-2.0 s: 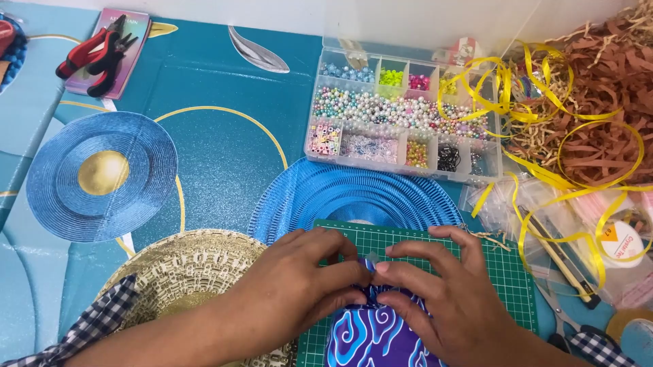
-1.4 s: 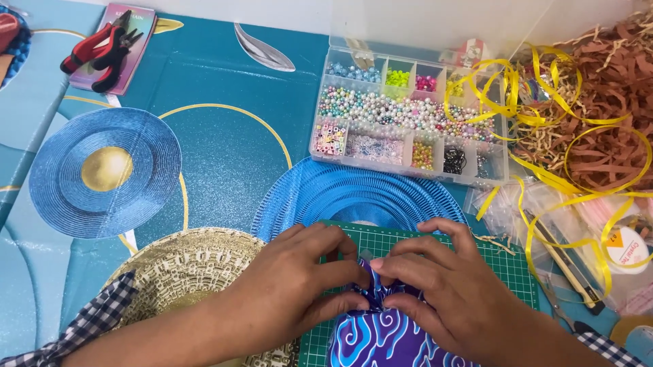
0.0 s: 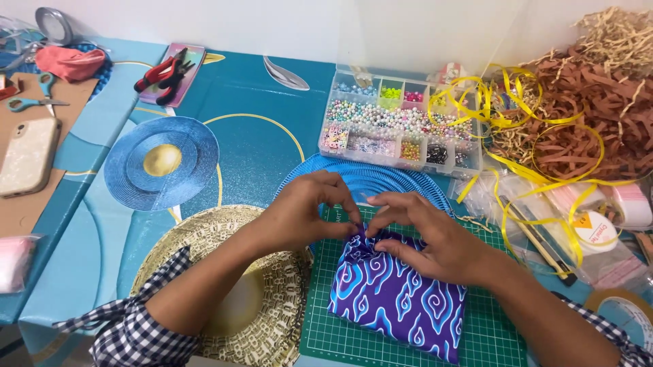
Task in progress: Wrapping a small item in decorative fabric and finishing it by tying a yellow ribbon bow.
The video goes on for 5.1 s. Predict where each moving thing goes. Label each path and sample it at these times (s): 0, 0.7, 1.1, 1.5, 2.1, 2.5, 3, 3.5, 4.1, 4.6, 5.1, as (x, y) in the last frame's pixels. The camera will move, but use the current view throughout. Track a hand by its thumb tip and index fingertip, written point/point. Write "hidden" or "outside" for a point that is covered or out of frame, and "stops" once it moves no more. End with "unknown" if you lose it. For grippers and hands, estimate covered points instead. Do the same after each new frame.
gift wrapped in purple and blue patterned paper: (400, 293) (399, 293) (397, 291) (397, 289) (395, 287) (396, 282) stops
left hand: (356, 233)/(359, 222) (363, 240)/(360, 227) (362, 242)/(367, 227) (363, 244)/(370, 235) (363, 241)/(368, 234) (363, 242)/(367, 216) (362, 242)/(362, 197) (360, 242)/(357, 202) (364, 217)/(346, 209) (354, 265)/(356, 246) (356, 258)/(352, 252)
right hand: (380, 251)/(371, 201) (381, 243)/(375, 203) (385, 243)/(386, 198) (386, 244)/(395, 197) (383, 234)/(381, 214) (382, 216)/(387, 224) (372, 220)/(372, 228) (388, 232)/(376, 230) (383, 248)/(369, 242) (387, 236)/(367, 234) (390, 234)/(373, 231)

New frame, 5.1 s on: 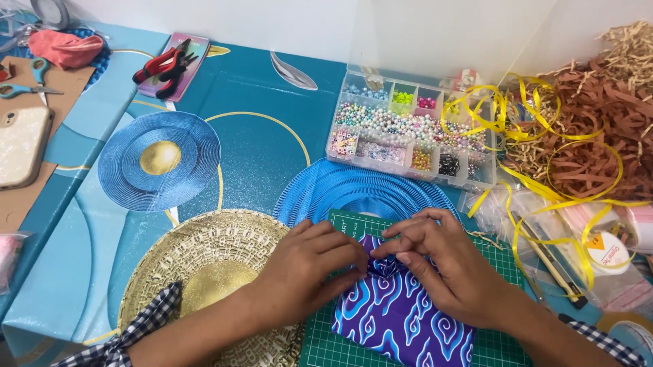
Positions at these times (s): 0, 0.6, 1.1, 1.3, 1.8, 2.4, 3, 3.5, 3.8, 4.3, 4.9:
left hand: (365, 276)/(362, 269) (367, 279)/(359, 258) (362, 298)/(363, 249) (351, 297)/(357, 250) (354, 305)/(362, 250) (336, 304)/(365, 255) (353, 351)/(378, 265) (358, 336)/(380, 266) (361, 334)/(378, 270) (348, 333)/(375, 270) (342, 332)/(374, 269)
right hand: (404, 254)/(385, 248) (398, 264)/(391, 257) (400, 259)/(388, 255) (402, 256)/(395, 254) (421, 246)/(407, 243) (423, 244)/(421, 250) (421, 233)/(424, 238) (420, 240)/(420, 244) (392, 242)/(392, 250) (369, 253)/(371, 254) (368, 251)/(372, 259)

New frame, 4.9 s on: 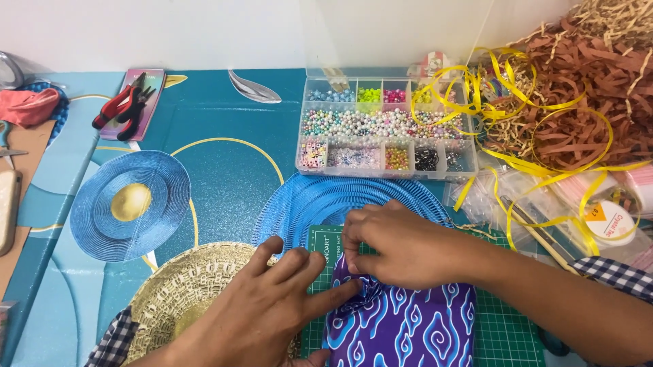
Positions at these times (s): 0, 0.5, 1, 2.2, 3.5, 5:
gift wrapped in purple and blue patterned paper: (401, 318) (401, 319) (404, 322) (399, 328) (409, 336) (408, 318)
roll of yellowish clear tape: (640, 312) (640, 312) (640, 312) (640, 312) (640, 312) outside
left hand: (330, 358)/(355, 285) (325, 356)/(353, 287) (332, 346)/(353, 281) (347, 310)/(345, 280) (362, 304)/(354, 303) outside/(472, 330)
right hand: (348, 265)/(354, 273) (352, 273)/(351, 269) (338, 258)/(348, 237) (382, 292)/(366, 263) (393, 279)/(383, 277) outside

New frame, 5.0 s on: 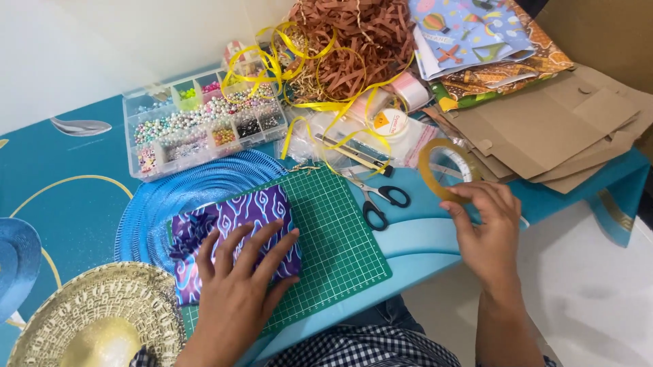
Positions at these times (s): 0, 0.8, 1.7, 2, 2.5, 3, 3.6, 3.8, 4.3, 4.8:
gift wrapped in purple and blue patterned paper: (236, 245) (224, 223) stops
roll of yellowish clear tape: (448, 171) (368, 245) (358, 251) (346, 235) (363, 247) (361, 240) (360, 236) (363, 231) (364, 241) (365, 243)
black-handled scissors: (370, 194) (370, 194) (370, 194) (370, 194) (379, 195) (462, 206) (404, 254) (398, 244) (429, 215) (416, 213)
left hand: (296, 277)/(293, 233) (360, 262)/(338, 216) (323, 240)/(320, 237) (332, 219)/(323, 226) (363, 223)/(355, 225) (362, 213)/(351, 215) (350, 208)/(349, 198) (362, 196)/(354, 194) (368, 201)/(368, 198) (367, 203)/(368, 198)
right hand: (443, 203)/(449, 193) (373, 285)/(373, 273) (362, 287)/(362, 280) (366, 271)/(361, 242) (396, 214)/(405, 192) (451, 227)/(439, 212) (368, 264)/(381, 251) (373, 265)/(381, 244) (452, 240)/(472, 225) (442, 235)/(463, 223)

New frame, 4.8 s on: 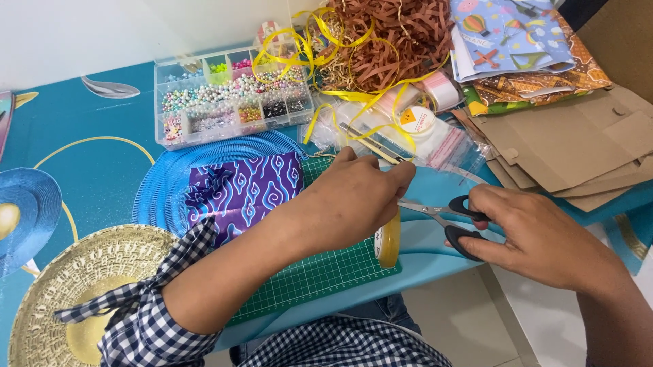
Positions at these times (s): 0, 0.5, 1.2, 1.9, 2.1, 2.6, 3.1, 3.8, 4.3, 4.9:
roll of yellowish clear tape: (387, 236) (387, 237) (389, 238) (469, 200) (467, 194) (470, 192) stops
black-handled scissors: (439, 214) (439, 213) (469, 215) (473, 231) (450, 213) (416, 219) (404, 188) stops
left hand: (391, 199)/(393, 193) (392, 197)/(394, 194) (392, 194)/(397, 195) (359, 194)/(363, 194) (328, 216)/(333, 216) (275, 212)/(284, 208) (240, 186)/(254, 174) (188, 193)/(206, 166) (208, 195)/(207, 189) (193, 184)/(194, 198)
right hand: (459, 240)/(482, 231) (464, 239)/(485, 227) (466, 254)/(484, 219) (455, 238)/(484, 221) (459, 234)/(476, 201) (445, 231)/(435, 188) (326, 172)/(326, 159) (230, 170)/(237, 169) (236, 179)/(219, 174) (221, 177)/(219, 179)

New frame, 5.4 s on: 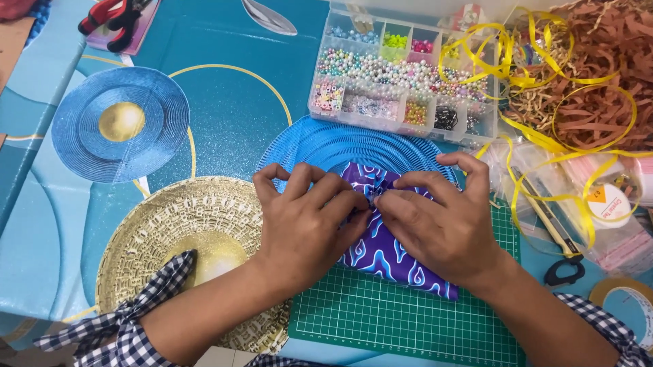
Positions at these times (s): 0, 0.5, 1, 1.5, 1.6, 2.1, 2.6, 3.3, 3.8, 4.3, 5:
left hand: (370, 200)/(356, 208) (366, 201)/(361, 208) (365, 207)/(355, 221) (378, 255)/(361, 224) (376, 253)/(363, 221) (386, 273)/(369, 212) (388, 280)/(368, 213) (387, 284)/(363, 222) (384, 284)/(363, 222) (387, 285)/(376, 210) (345, 197)/(353, 189)
right hand: (380, 198)/(383, 202) (388, 198)/(382, 201) (395, 197)/(385, 199) (388, 207)/(406, 185) (395, 203)/(410, 181) (401, 206)/(413, 176) (388, 212)/(387, 214) (378, 211)/(386, 210) (393, 195)/(417, 179) (397, 197)/(419, 168) (392, 189)/(388, 185)

